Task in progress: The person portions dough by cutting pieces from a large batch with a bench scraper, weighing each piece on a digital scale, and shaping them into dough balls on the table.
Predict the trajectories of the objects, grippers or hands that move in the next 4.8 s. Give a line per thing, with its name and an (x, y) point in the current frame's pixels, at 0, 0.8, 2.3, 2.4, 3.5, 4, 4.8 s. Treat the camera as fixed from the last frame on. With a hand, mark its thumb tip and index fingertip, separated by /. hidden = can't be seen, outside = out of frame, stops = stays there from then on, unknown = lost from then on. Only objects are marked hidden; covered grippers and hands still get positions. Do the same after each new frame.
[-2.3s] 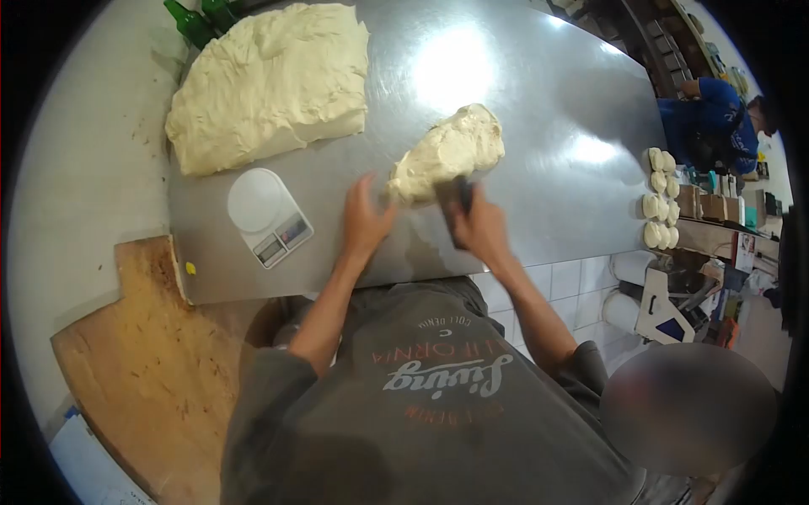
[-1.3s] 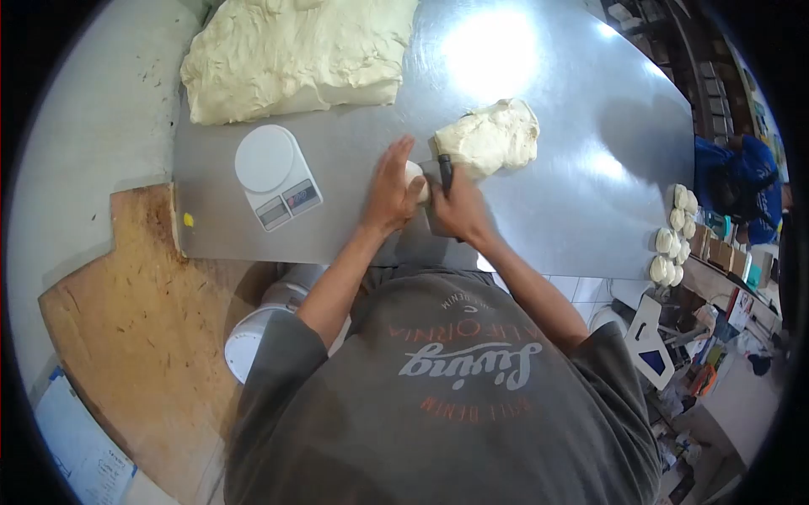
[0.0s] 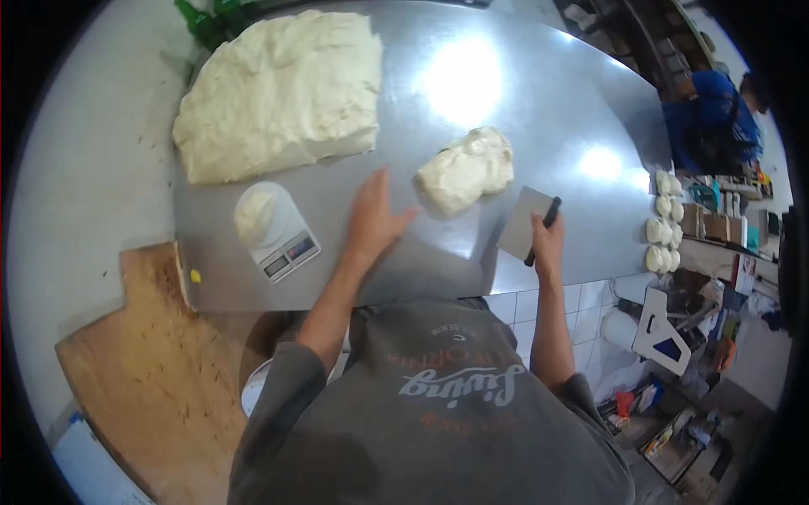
metal bench scraper with black handle: (528, 225) hidden (326, 305) (343, 306) (471, 296) (412, 281) (293, 338)
thick strip of dough: (466, 170) (436, 190) (416, 209) (416, 209) (407, 203) (423, 199) (423, 199)
left hand: (415, 210)/(382, 164) (444, 229)/(413, 174) (324, 281)/(323, 276) (298, 268)/(301, 258) (400, 265)/(363, 233) (373, 256)/(364, 228) (351, 275)/(344, 266)
right hand: (535, 209)/(541, 208) (440, 185)/(432, 169) (371, 264)/(375, 252) (383, 267)/(386, 251) (455, 224)/(467, 217) (391, 224)/(408, 206) (381, 230)/(392, 213)

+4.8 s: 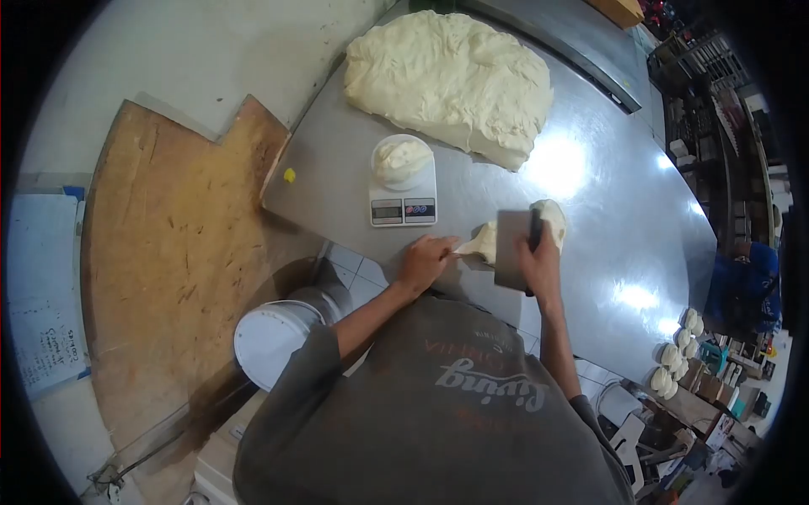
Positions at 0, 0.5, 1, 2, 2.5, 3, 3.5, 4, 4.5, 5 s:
metal bench scraper with black handle: (516, 247) (520, 236) (520, 194) stops
left hand: (456, 258)/(455, 247) (420, 210)/(417, 206) (411, 155)/(379, 120) (348, 140)/(337, 130) (337, 174)/(337, 166) (378, 167)/(354, 144) (409, 156)/(408, 142) (358, 145)/(327, 136) (336, 168)/(327, 159) (339, 168)/(333, 160)
right hand: (520, 231)/(531, 224) (524, 226)/(540, 211) (411, 146)/(407, 135) (506, 142)/(515, 122) (499, 165)/(509, 141) (447, 148)/(445, 143) (421, 147)/(411, 144) (509, 132)/(511, 124) (505, 148)/(507, 137) (505, 153)/(506, 138)

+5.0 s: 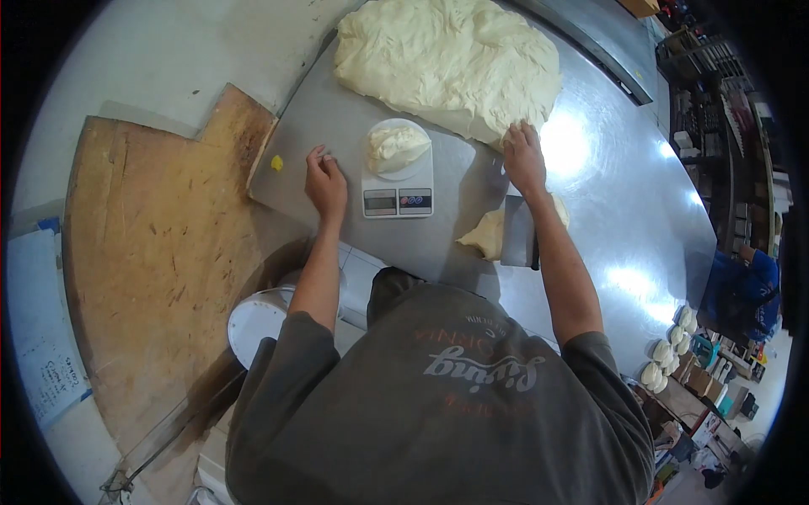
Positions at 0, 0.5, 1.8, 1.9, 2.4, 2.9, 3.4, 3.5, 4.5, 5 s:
small dough portion: (397, 148) (394, 145) (396, 148) (396, 148) (396, 148) (409, 148) (407, 147) (399, 148) (399, 148) (415, 116)
left hand: (329, 157)/(322, 148) (409, 150)/(384, 114) (329, 158)/(315, 148) (330, 158)/(318, 148) (340, 153)/(322, 142) (424, 150)/(427, 138) (429, 118)/(421, 96) (386, 100)/(375, 87) (352, 153)/(336, 140) (407, 201)/(355, 161)
right hand: (508, 142)/(511, 126) (401, 136)/(400, 125) (501, 151)/(511, 121) (501, 153)/(510, 122) (501, 145)/(504, 124) (434, 150)/(436, 144) (507, 123)/(506, 108) (513, 131)/(508, 118) (486, 139)/(490, 119) (428, 106)/(412, 109)

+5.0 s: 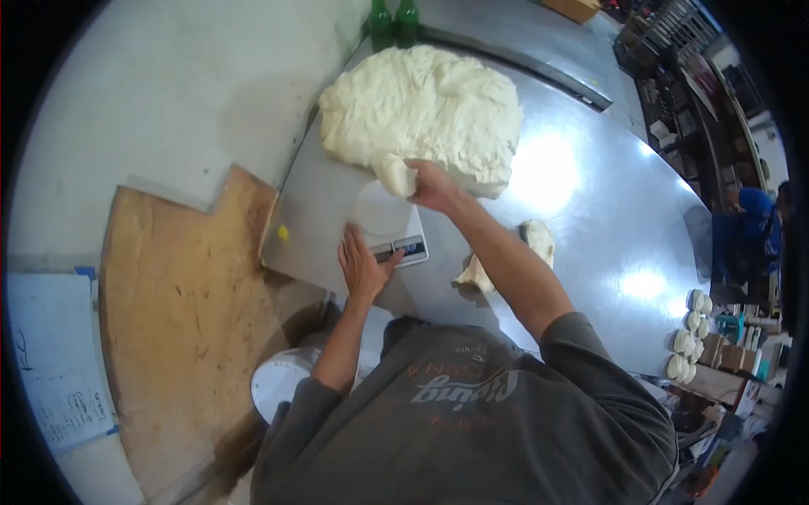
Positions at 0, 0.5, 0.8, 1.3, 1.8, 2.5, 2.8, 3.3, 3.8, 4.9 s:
metal bench scraper with black handle: (516, 240) (516, 240) (516, 240) (516, 240) (516, 240) (516, 240) (516, 240) (516, 240) (509, 249) (550, 254)
thick strip of dough: (511, 258) (511, 258) (511, 258) (511, 258) (511, 258) (511, 258) (511, 258) (511, 258) (511, 258) (536, 253)
small dough portion: (396, 175) (480, 187) (612, 269) (663, 302) (683, 316) stops
round dough ball: hidden (699, 304) (699, 304) (699, 304) (699, 304) (702, 303) (701, 297) (716, 300) hidden hidden
left hand: (401, 252)/(351, 223) (491, 197)/(454, 162) (611, 256)/(594, 227) (669, 286)/(671, 257) (632, 288)/(619, 272) (568, 316)/(560, 303) (580, 319)/(573, 311) (563, 303)/(555, 313) (450, 269)/(447, 252) (506, 271)/(520, 242)
right hand: (405, 164)/(393, 169) (475, 209)/(497, 176) (622, 260)/(608, 301) (681, 294)/(672, 284) (681, 308)/(688, 306) (697, 283)/(703, 300) (695, 274)/(702, 282) (695, 276)/(690, 271) (508, 253)/(532, 237) (554, 251)/(555, 248)

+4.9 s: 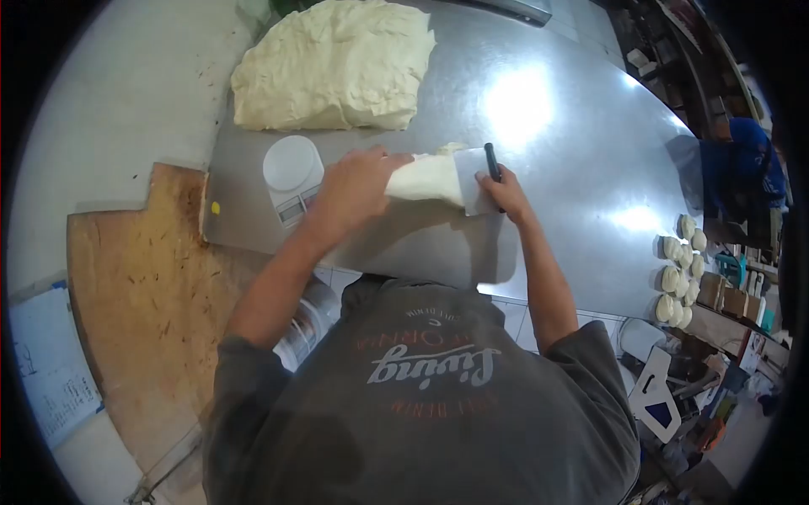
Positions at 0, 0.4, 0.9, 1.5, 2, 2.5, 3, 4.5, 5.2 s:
metal bench scraper with black handle: (478, 181) (472, 184) (367, 213) (382, 244) (392, 224) (402, 218) (394, 232) (360, 184) (360, 184)
thick strip of dough: (430, 178) (409, 199) (421, 188) (412, 189) (412, 189) (412, 189) (406, 189) (338, 180) (338, 180)
small dough portion: hidden hidden (365, 231) (361, 237) (262, 157) (283, 163) (283, 163) (295, 158) (300, 155)
left hand: (389, 203)/(403, 168) (375, 253)/(364, 221) (371, 243)/(362, 222) (362, 253)/(360, 228) (258, 154)/(251, 147) (333, 198)/(325, 166) (379, 211)/(377, 206) (295, 153)/(288, 143) (297, 140)/(276, 142)
right hand: (477, 176)/(484, 173) (472, 178)/(484, 176) (383, 227)/(389, 209) (398, 252)/(410, 241) (407, 223)/(423, 214) (421, 216)/(438, 212) (416, 226)/(432, 218) (265, 158)/(275, 160) (302, 15)/outside

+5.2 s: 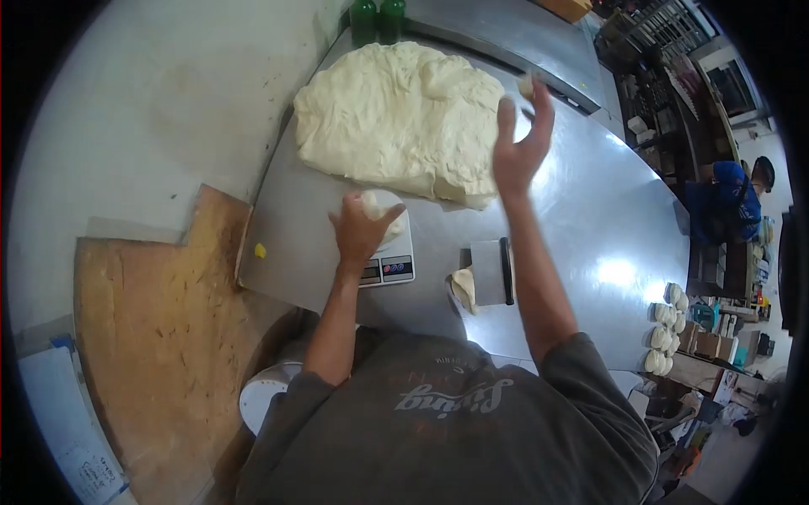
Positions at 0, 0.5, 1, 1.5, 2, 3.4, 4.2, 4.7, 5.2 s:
left hand: (400, 208)/(364, 199) (345, 189)/(351, 179) (314, 221)/(314, 213) (323, 220)/(318, 213) (389, 220)/(386, 196) (316, 221)/(317, 214) (391, 217)/(394, 203) (364, 186)/(357, 170) (322, 220)/(324, 212)
right hand: (503, 101)/(534, 80) (444, 182)/(442, 162) (453, 196)/(452, 169) (459, 191)/(456, 178) (386, 210)/(388, 206) (461, 210)/(463, 180) (393, 210)/(398, 209) (458, 192)/(467, 168) (465, 210)/(467, 185)

